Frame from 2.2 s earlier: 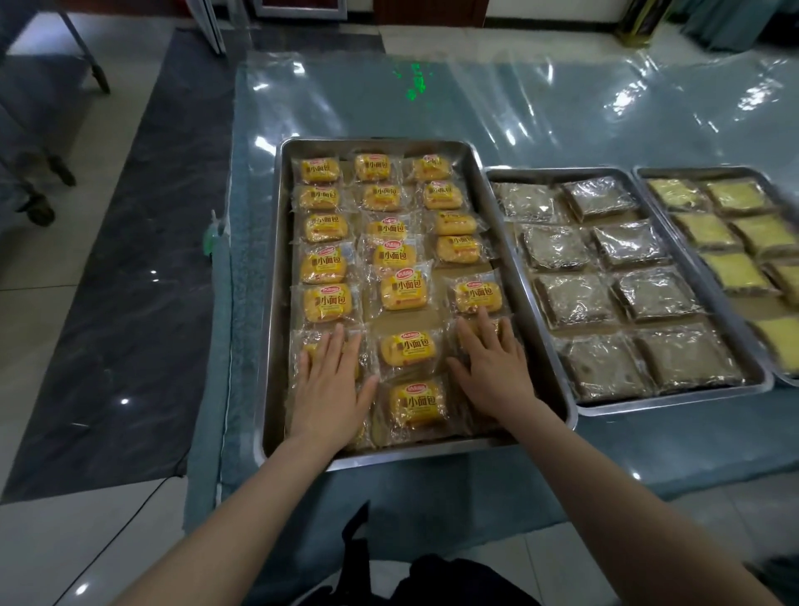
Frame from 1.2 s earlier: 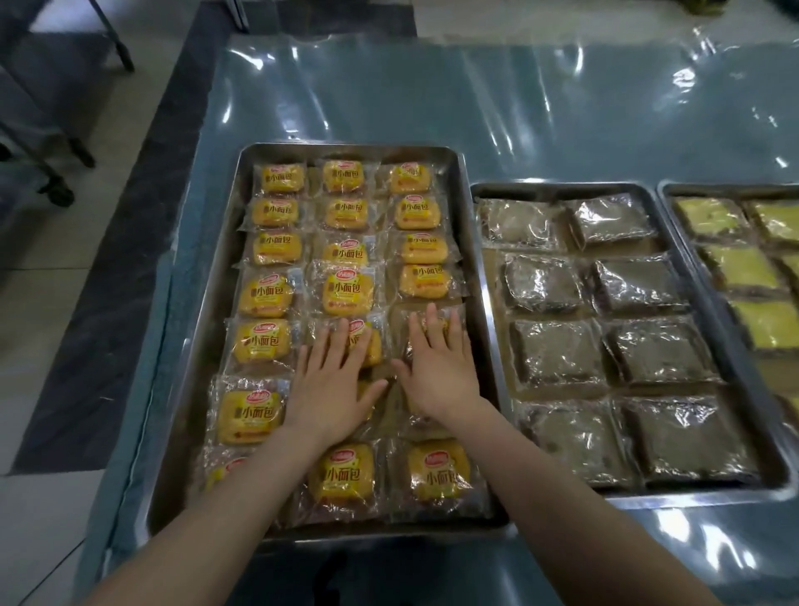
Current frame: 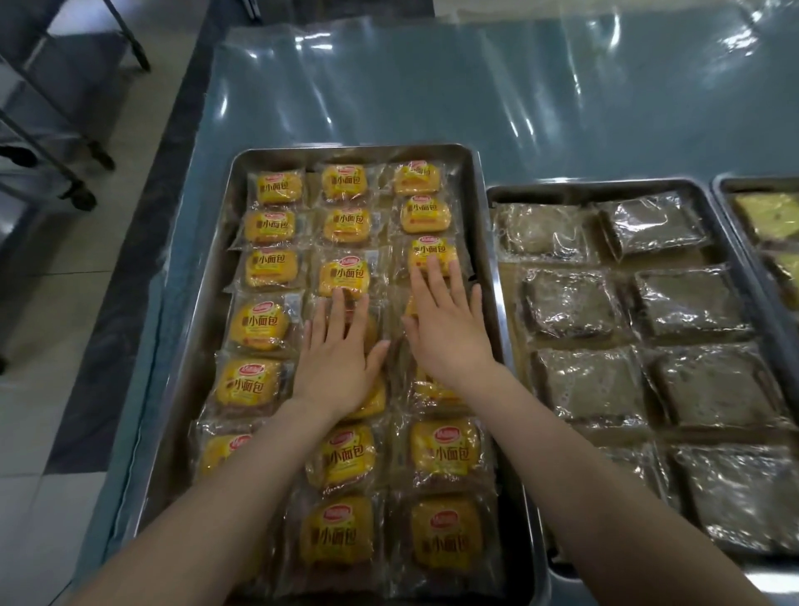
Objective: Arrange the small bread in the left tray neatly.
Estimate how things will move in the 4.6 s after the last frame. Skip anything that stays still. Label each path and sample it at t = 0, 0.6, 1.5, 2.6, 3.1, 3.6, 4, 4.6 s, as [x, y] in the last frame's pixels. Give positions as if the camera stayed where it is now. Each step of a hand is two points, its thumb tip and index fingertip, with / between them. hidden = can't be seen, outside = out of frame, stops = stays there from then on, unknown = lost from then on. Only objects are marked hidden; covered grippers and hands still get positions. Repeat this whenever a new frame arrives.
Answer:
left hand: [386, 337]/[362, 289] [379, 291]/[353, 249] [370, 207]/[356, 167] [373, 203]/[350, 156] [323, 231]/[302, 189] [293, 241]/[263, 202] [295, 245]/[246, 192] [284, 291]/[252, 248]
right hand: [406, 311]/[417, 261] [415, 265]/[411, 228] [405, 186]/[391, 158] [379, 192]/[376, 161] [331, 214]/[330, 171] [299, 217]/[265, 181] [306, 219]/[270, 178] [306, 261]/[267, 226]

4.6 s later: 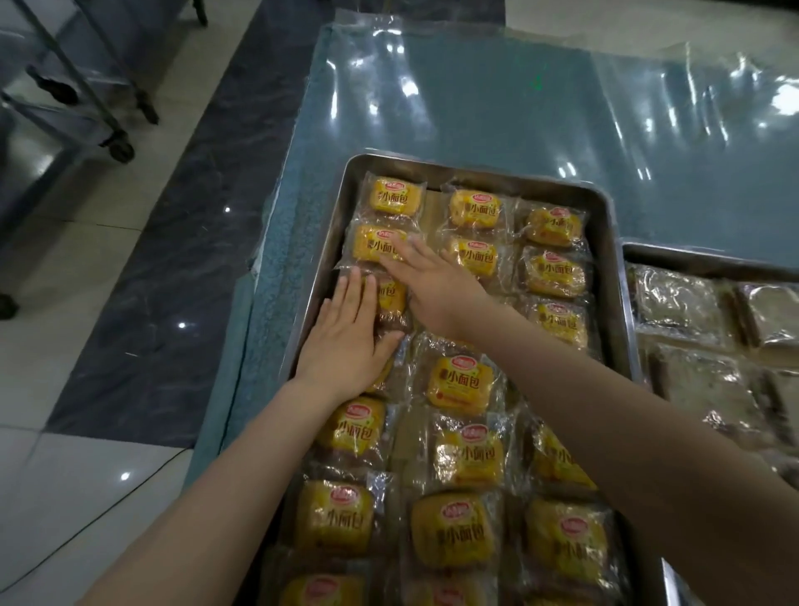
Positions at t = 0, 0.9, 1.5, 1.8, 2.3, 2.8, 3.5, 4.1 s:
wrapped small yellow bread: [468, 454] [468, 454] [458, 451] [462, 455] [472, 478] [472, 478] [472, 478] [456, 480]
left hand: [398, 325]/[366, 269] [375, 426]/[341, 361] [390, 518]/[394, 454] [390, 524]/[405, 463] outside/[469, 549] outside/[466, 565] outside/[467, 563] outside/[467, 568]
right hand: [417, 291]/[381, 245] [402, 390]/[357, 359] [423, 489]/[427, 423] [413, 502]/[420, 441] [542, 596]/[519, 557] [474, 571]/[490, 526] [505, 537]/[495, 512] [453, 480]/[444, 430]

